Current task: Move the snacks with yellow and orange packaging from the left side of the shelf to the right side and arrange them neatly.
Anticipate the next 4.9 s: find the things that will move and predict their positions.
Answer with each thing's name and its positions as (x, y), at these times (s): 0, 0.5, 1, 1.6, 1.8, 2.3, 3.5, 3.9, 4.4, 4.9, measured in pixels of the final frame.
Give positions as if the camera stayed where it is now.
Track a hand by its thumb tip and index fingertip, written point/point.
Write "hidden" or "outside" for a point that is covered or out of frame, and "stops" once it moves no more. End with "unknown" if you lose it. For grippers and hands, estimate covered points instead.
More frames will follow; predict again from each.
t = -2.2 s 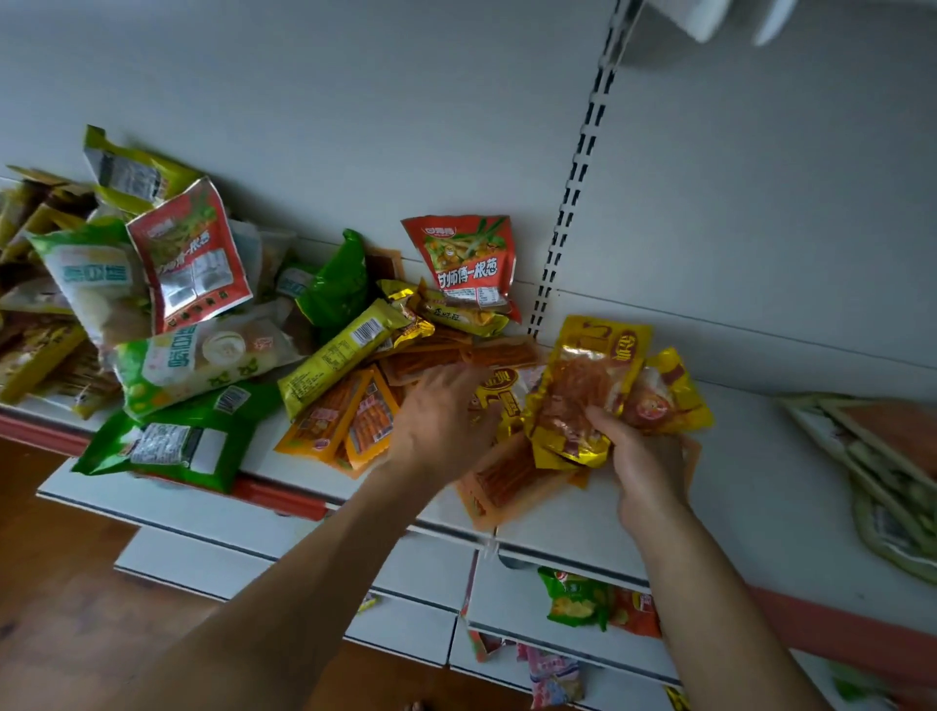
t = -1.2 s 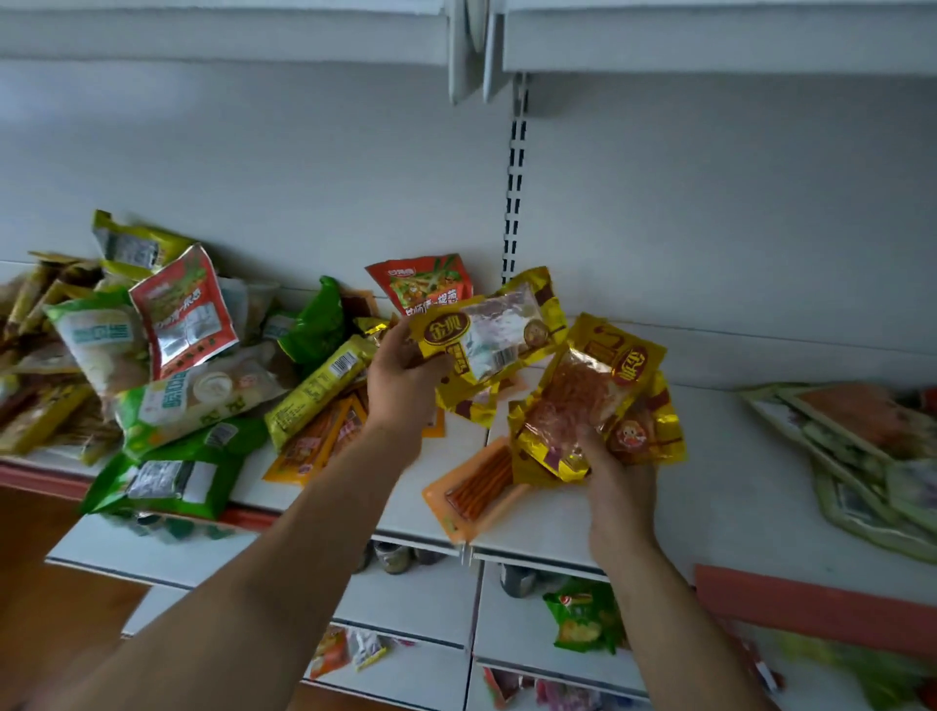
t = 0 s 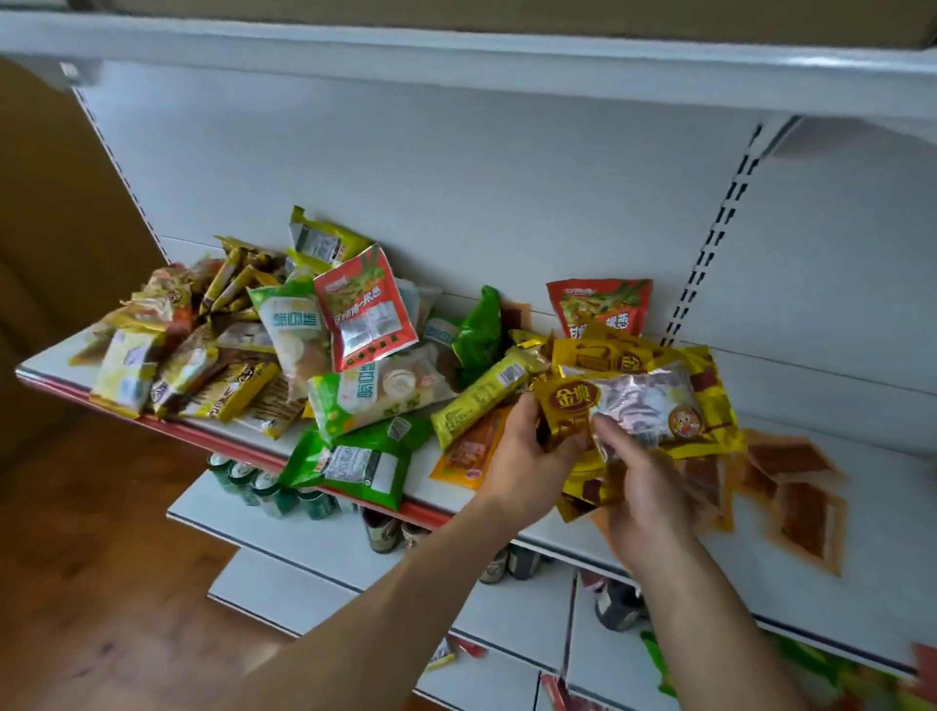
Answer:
bunch of gold snack packets: (622, 418) (591, 453) (654, 486) (651, 485) (653, 483) (662, 481) outside (924, 515) (915, 527) outside
gold snack packet: (641, 408) (639, 431) (710, 460) (709, 460) (704, 465) (717, 454) outside outside outside outside
gold snack packet: (530, 346) (530, 346) (530, 346) (551, 381) (557, 389) (611, 371) (919, 485) (875, 468) (874, 469) (866, 482)
long yellow snack bar: (486, 396) (486, 396) (446, 421) (500, 408) stops
left hand: (583, 431)/(574, 397) (527, 421)/(525, 396) (537, 437)/(539, 403) (561, 380)/(545, 346) (553, 377)/(554, 362) (596, 348)/(591, 343) outside/(899, 450) (923, 500)/(899, 459) (895, 469)/(876, 434) (785, 453)/(768, 411)
right hand: (587, 416)/(590, 399) (571, 448)/(597, 428) (648, 473)/(679, 473) (648, 477)/(681, 481) (649, 482)/(679, 485) (653, 473)/(686, 465) outside outside/(929, 463) (917, 488)/(910, 454) (827, 441)/(812, 415)

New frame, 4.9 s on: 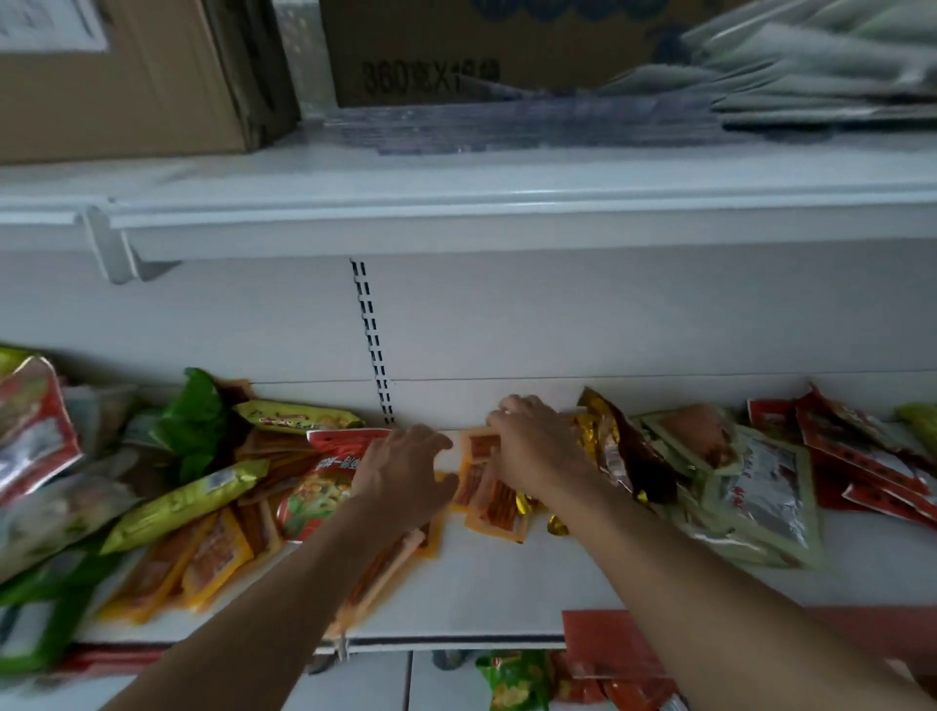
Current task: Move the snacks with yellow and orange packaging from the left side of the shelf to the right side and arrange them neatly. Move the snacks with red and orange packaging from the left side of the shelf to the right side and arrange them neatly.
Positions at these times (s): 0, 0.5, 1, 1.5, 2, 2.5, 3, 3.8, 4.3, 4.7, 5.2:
red snack packet: (325, 481) (325, 481) (342, 467) (346, 458) (360, 441) (370, 546) (382, 474) (797, 459) (911, 430) (926, 429) outside
pile of orange snack packets: (395, 535) (403, 518) (384, 526) (407, 515) (403, 535) (372, 488) (364, 493) stops
left hand: (459, 467)/(453, 428) (385, 505)/(368, 475) (339, 497)/(328, 461) (327, 463)/(308, 403) (354, 427)/(349, 419) (353, 538)/(347, 495) (391, 459)/(369, 434) (767, 436)/(740, 396) (879, 486)/(865, 411) (900, 487)/(885, 435) (732, 425)/(721, 411)
right hand: (495, 444)/(490, 421) (428, 503)/(427, 466) (389, 518)/(402, 482) (391, 529)/(428, 467) (429, 489)/(421, 472) (440, 491)/(441, 452) (419, 446)/(434, 445) (830, 456)/(820, 434) (916, 429)/(907, 425) (895, 434)/(893, 442) (757, 395)/(745, 389)

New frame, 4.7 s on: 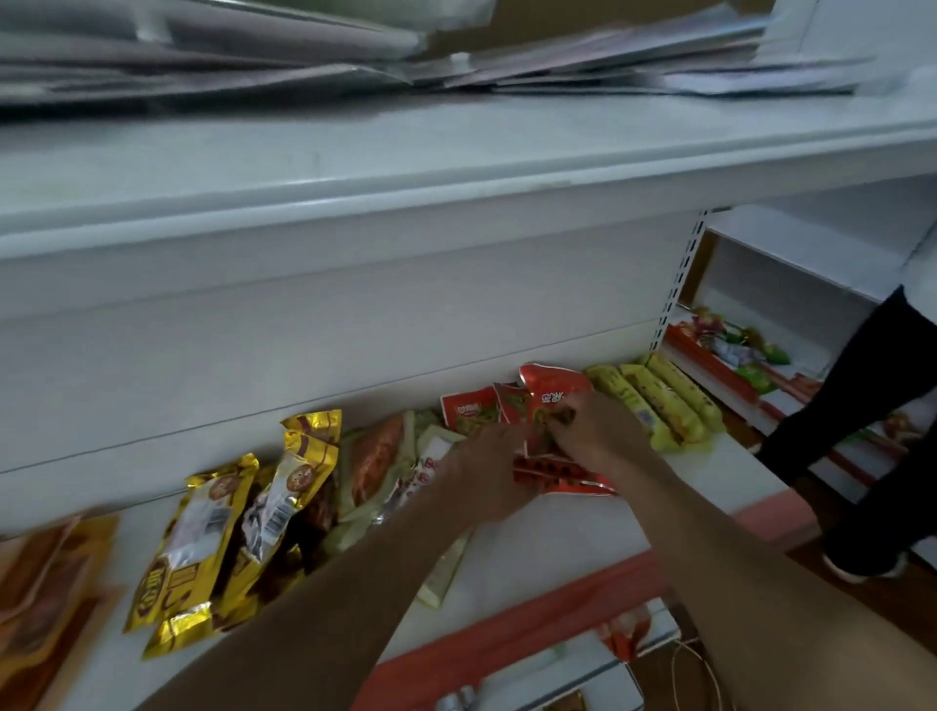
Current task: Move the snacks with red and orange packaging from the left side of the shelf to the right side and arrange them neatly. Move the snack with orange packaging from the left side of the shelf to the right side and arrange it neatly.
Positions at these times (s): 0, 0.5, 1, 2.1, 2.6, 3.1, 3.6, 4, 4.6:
pile of orange snack packets: (44, 608) (44, 608) (44, 608) (35, 615) (7, 623) (90, 597) (115, 602) (84, 615) (97, 610)
left hand: (537, 475)/(534, 418) (325, 470)/(327, 450) outside outside outside outside outside outside outside
right hand: (546, 414)/(551, 420) (393, 412)/(393, 403) outside outside outside outside outside outside outside

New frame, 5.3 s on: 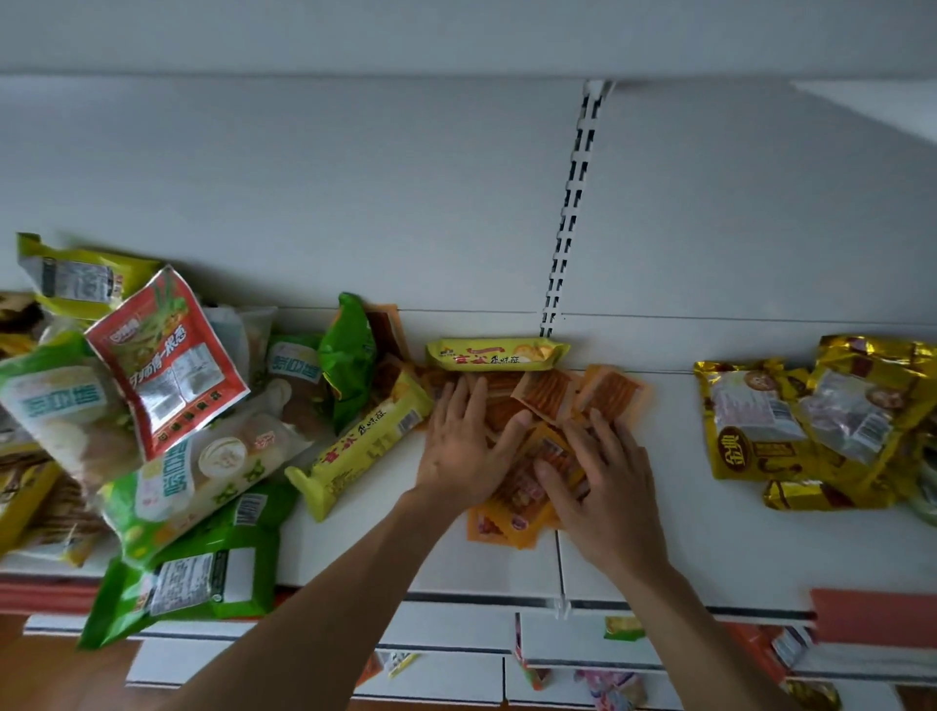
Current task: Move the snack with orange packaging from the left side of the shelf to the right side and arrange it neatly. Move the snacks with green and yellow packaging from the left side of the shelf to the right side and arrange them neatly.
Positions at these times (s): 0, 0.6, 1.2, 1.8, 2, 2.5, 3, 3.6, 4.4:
pile of orange snack packets: (527, 447) (520, 448) (541, 446) (590, 446) (603, 446) (638, 438) (640, 426) (644, 434) (674, 432)
long yellow snack bar: (360, 444) (360, 444) (360, 444) (360, 444) (360, 444) (360, 444) (360, 444) (360, 444) (359, 466)
long yellow snack bar: (496, 353) (496, 353) (496, 353) (496, 353) (496, 353) (496, 353) (496, 353) (496, 353) (473, 383)
left hand: (523, 412)/(473, 371) (491, 402)/(437, 367) (575, 433)/(503, 373) (612, 442)/(580, 394) (613, 516)/(573, 393) (657, 535)/(632, 392) (660, 509)/(626, 377) (656, 475)/(643, 396) (396, 448)/(424, 401)
right hand: (545, 462)/(561, 419) (544, 463)/(560, 417) (556, 455)/(572, 418) (634, 446)/(629, 410) (643, 444)/(642, 416) (673, 432)/(664, 403) (680, 442)/(693, 406) (656, 416)/(667, 404) (495, 367)/(491, 364)

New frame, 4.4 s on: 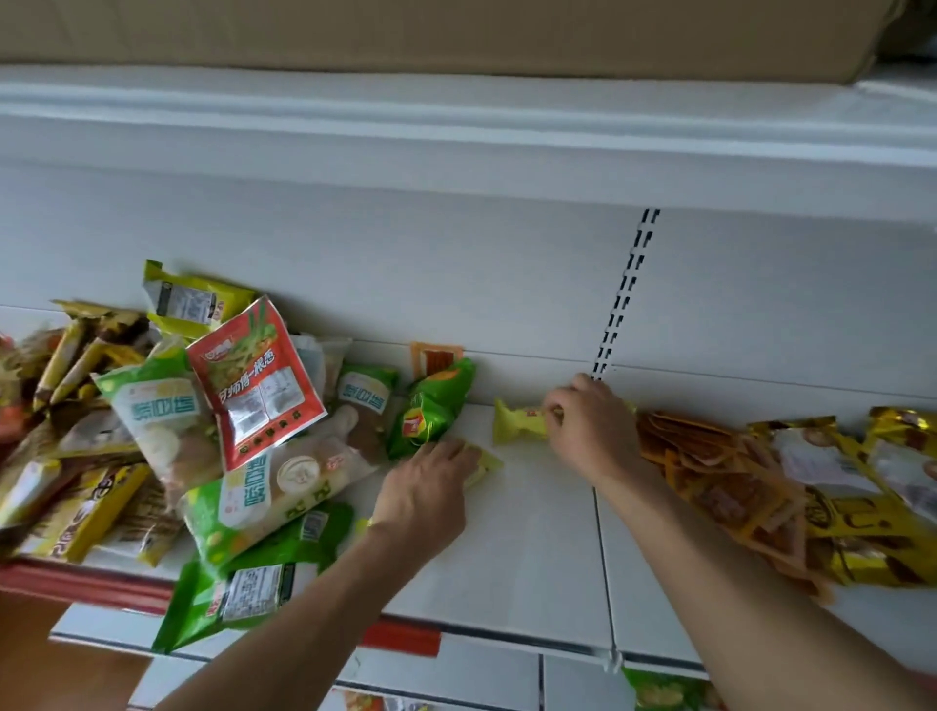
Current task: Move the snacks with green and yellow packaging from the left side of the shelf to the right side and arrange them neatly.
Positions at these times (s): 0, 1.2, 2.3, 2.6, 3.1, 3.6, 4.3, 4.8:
single orange snack packet: (435, 361) (530, 374) (713, 443) stops
long yellow snack bar: (432, 491) (471, 504) (515, 529) (566, 493) (573, 498) (576, 467) outside outside
long yellow snack bar: (534, 422) (528, 435) (582, 421) (656, 464) (614, 477) (625, 464) outside outside
green chip bag: (432, 406) (451, 414) (459, 426) stops
left hand: (453, 479)/(481, 436) (494, 485)/(490, 431) (541, 514)/(538, 462) (578, 461)/(574, 425) (589, 462)/(595, 440) (580, 455)/(563, 412) outside outside
right hand: (550, 409)/(544, 406) (535, 382)/(535, 362) (599, 453)/(609, 424) (657, 479)/(680, 454) (546, 520)/(594, 472) (562, 526)/(595, 447) outside outside

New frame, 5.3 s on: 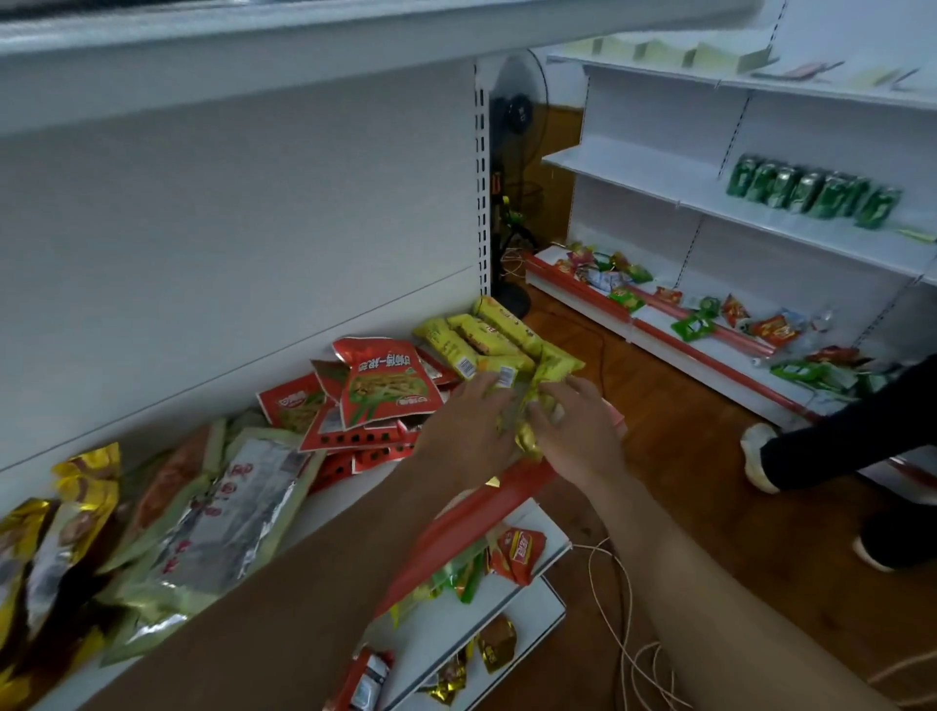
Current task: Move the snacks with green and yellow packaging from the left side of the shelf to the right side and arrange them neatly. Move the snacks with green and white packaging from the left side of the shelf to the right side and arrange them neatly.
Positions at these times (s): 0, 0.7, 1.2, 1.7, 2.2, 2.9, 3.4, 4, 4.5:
long yellow snack bar: (501, 403) (402, 497) hidden hidden hidden hidden hidden hidden hidden
long yellow snack bar: (545, 393) (450, 490) hidden hidden hidden hidden hidden hidden hidden
left hand: (516, 418)/(513, 384) outside/(15, 623) unknown
right hand: (531, 397)/(538, 380) (140, 498)/(178, 487) outside outside outside outside outside unknown

